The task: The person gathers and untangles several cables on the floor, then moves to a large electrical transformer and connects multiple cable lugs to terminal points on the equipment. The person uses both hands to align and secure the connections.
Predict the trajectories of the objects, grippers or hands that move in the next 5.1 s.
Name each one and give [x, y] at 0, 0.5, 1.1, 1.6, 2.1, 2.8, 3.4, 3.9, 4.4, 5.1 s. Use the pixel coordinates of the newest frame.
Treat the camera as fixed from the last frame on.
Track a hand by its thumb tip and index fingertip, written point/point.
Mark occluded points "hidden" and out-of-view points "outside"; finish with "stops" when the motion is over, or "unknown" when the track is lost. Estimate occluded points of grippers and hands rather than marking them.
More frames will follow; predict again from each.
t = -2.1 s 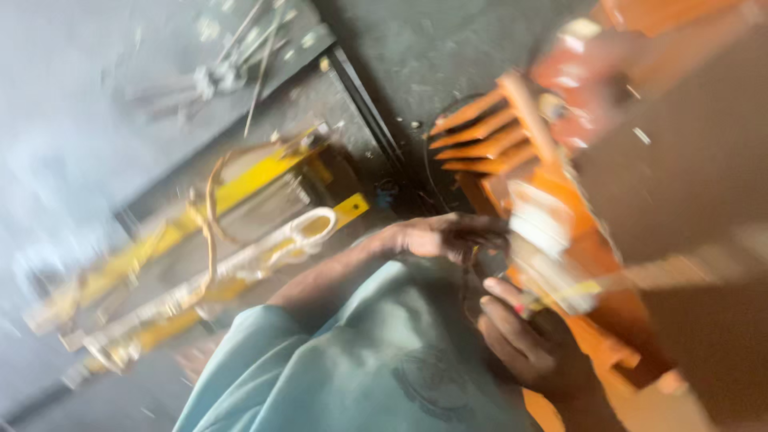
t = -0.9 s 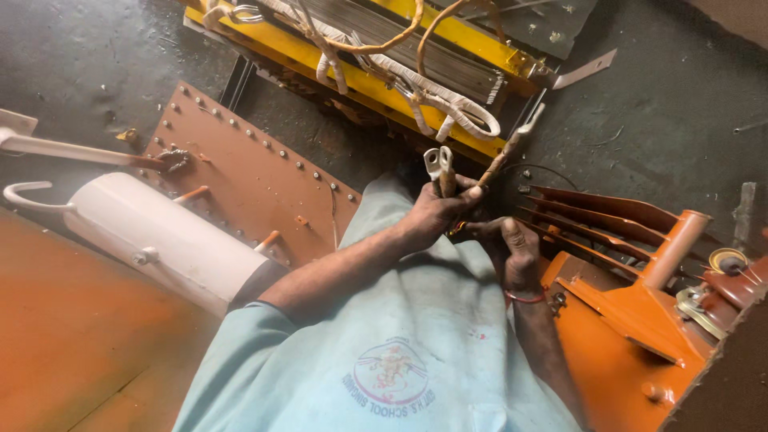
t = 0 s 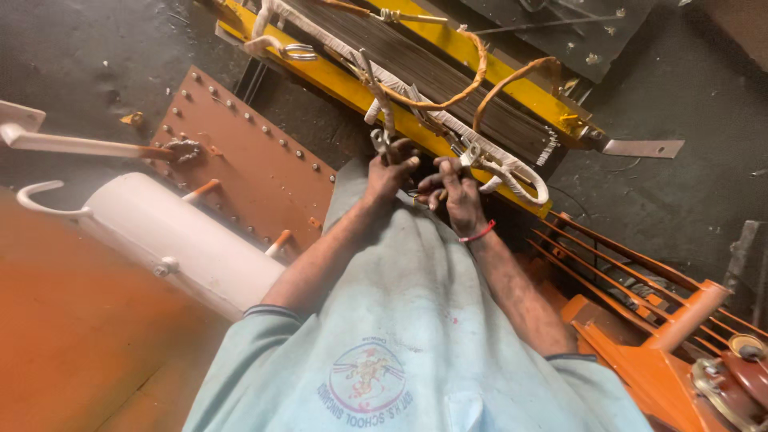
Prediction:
bunch of cables with metal lugs: [426, 174] [404, 114] [458, 113] [493, 167] [469, 175] [445, 196] [458, 202] [478, 215] [475, 256] [480, 245]
brown paper-wrapped lead wire: [342, 6] [342, 6] [342, 6] outside outside outside outside stops
brown paper-wrapped lead wire: [480, 72] [480, 72] [480, 72] [480, 72] [480, 72] [480, 72] [480, 72] outside outside outside
left hand: [413, 159]/[412, 145] [389, 132]/[392, 131] [449, 121]/[452, 105] [335, 13]/[329, 10] outside outside [417, 73]/[426, 55] [452, 9]/[458, 4] outside [429, 47]/[433, 33]
right hand: [449, 160]/[438, 154] [422, 107]/[430, 99] [456, 130]/[465, 103] [484, 172]/[478, 154] [462, 176]/[458, 162] [432, 198]/[437, 183] [449, 201]/[451, 186] [470, 213]/[467, 199] [465, 253]/[469, 241] [473, 245]/[475, 232]

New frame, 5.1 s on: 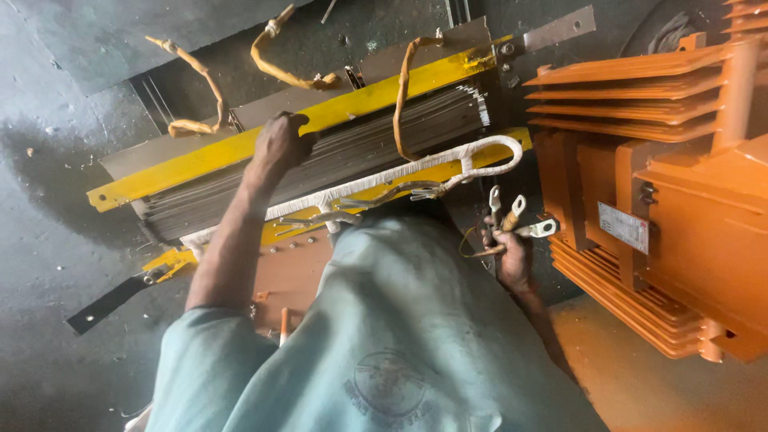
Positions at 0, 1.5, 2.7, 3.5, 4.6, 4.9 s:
bunch of cables with metal lugs: [506, 228] [551, 215] [524, 238] [528, 240] [428, 226] [434, 234]
brown paper-wrapped lead wire: [402, 94] hidden [401, 19] [383, 56] [317, 117] [317, 117]
right hand: [502, 234]/[493, 220] [547, 219]/[537, 208] [518, 245]/[511, 238] [525, 249]/[519, 244] [415, 232]/[415, 233] [420, 236]/[425, 230]

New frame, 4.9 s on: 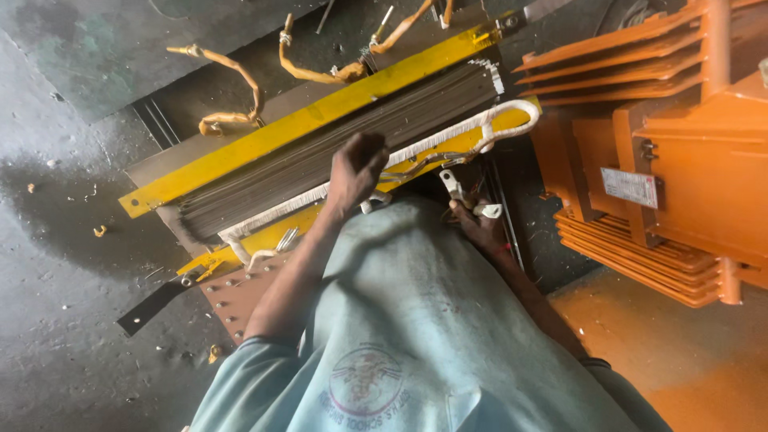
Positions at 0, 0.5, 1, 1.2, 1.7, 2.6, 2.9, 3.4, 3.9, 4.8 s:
bunch of cables with metal lugs: [466, 200] [461, 193] [480, 188] [486, 182] [484, 222] [462, 217] [463, 203] [471, 195] [399, 212] [395, 198]
left hand: [385, 151]/[383, 137] [393, 194]/[392, 180] [460, 162]/[455, 161] [464, 164]/[460, 163] [466, 157]/[464, 155] [458, 173]/[449, 154] [458, 174]/[454, 146] [455, 169]/[456, 163] [373, 196]/[368, 179] [375, 195]/[376, 164]
right hand: [453, 204]/[455, 199] [451, 190]/[463, 195] [466, 188]/[477, 177] [471, 185]/[475, 173] [471, 223]/[472, 212] [450, 215]/[450, 206] [447, 203]/[454, 185] [460, 194]/[459, 176] [394, 210]/[396, 206] [390, 205]/[397, 196]

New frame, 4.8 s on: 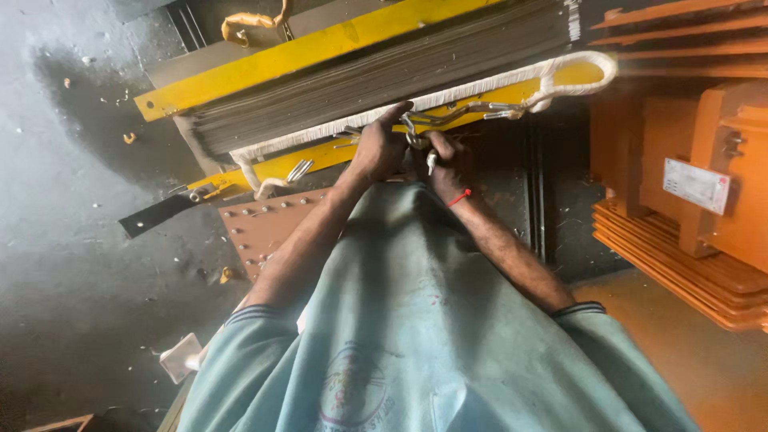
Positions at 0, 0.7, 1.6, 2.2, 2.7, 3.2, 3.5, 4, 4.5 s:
bunch of cables with metal lugs: [420, 144] [418, 150] [430, 151] [418, 158] [426, 159] [441, 181] [438, 175] [432, 164] [432, 163]
left hand: [398, 139]/[406, 104] [397, 132]/[404, 109] [412, 113]/[416, 105] [408, 127]/[414, 119] [417, 111]/[409, 117] [429, 132]/[425, 142] [425, 132]/[422, 146] [424, 124]/[417, 130] [418, 122]/[419, 132]
right hand: [412, 151]/[422, 143] [409, 153]/[415, 146] [420, 145]/[425, 148] [409, 145]/[414, 151] [417, 147]/[423, 146] [435, 166]/[442, 174] [428, 164]/[437, 178] [419, 156]/[425, 153] [421, 153]/[427, 148]

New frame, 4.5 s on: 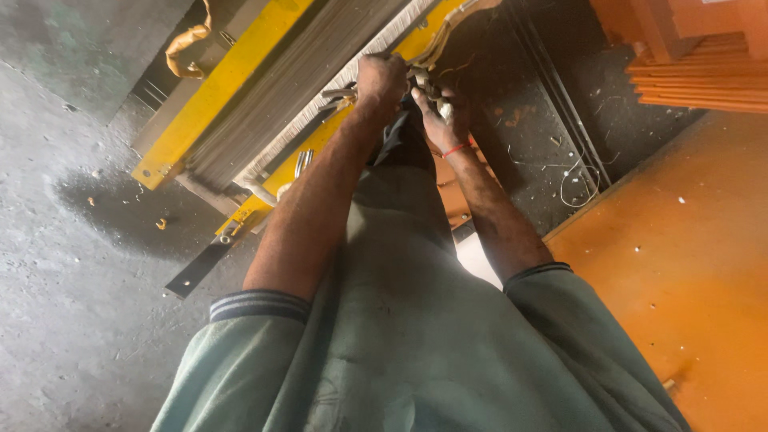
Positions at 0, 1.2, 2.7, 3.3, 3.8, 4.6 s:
bunch of cables with metal lugs: [432, 94] [410, 150] [355, 131] [356, 133] [354, 128] [340, 116]
left hand: [398, 60]/[404, 70] [320, 124]/[311, 109] [316, 124]/[315, 102] [315, 122]/[314, 103] [316, 114]/[319, 100] [313, 105]/[318, 99]
right hand: [416, 90]/[420, 81] [394, 163]/[399, 153] [342, 129]/[342, 116] [337, 129]/[340, 118] [333, 119]/[345, 115] [321, 113]/[338, 108]

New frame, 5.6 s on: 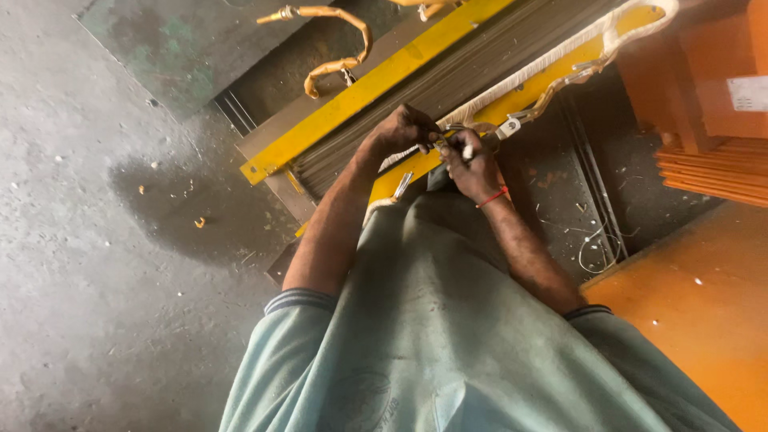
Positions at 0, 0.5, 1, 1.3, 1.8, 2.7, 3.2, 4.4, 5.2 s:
bunch of cables with metal lugs: [458, 144] [455, 150] [452, 152] [453, 154] [495, 163] [514, 146] [518, 147] [493, 148] [511, 142]
left hand: [433, 138]/[437, 136] [432, 139]/[437, 134] [433, 132]/[438, 135] [437, 131]/[436, 137] [428, 138]/[430, 133] [509, 126]/[514, 117] [499, 125]/[510, 110] [490, 134]/[493, 118] [489, 134]/[492, 117]
right hand: [443, 151]/[450, 146] [449, 151]/[449, 140] [450, 152]/[454, 146] [450, 153]/[451, 144] [503, 152]/[508, 145] [506, 130]/[504, 135] [509, 134]/[511, 131] [489, 154]/[485, 144] [504, 138]/[506, 137]

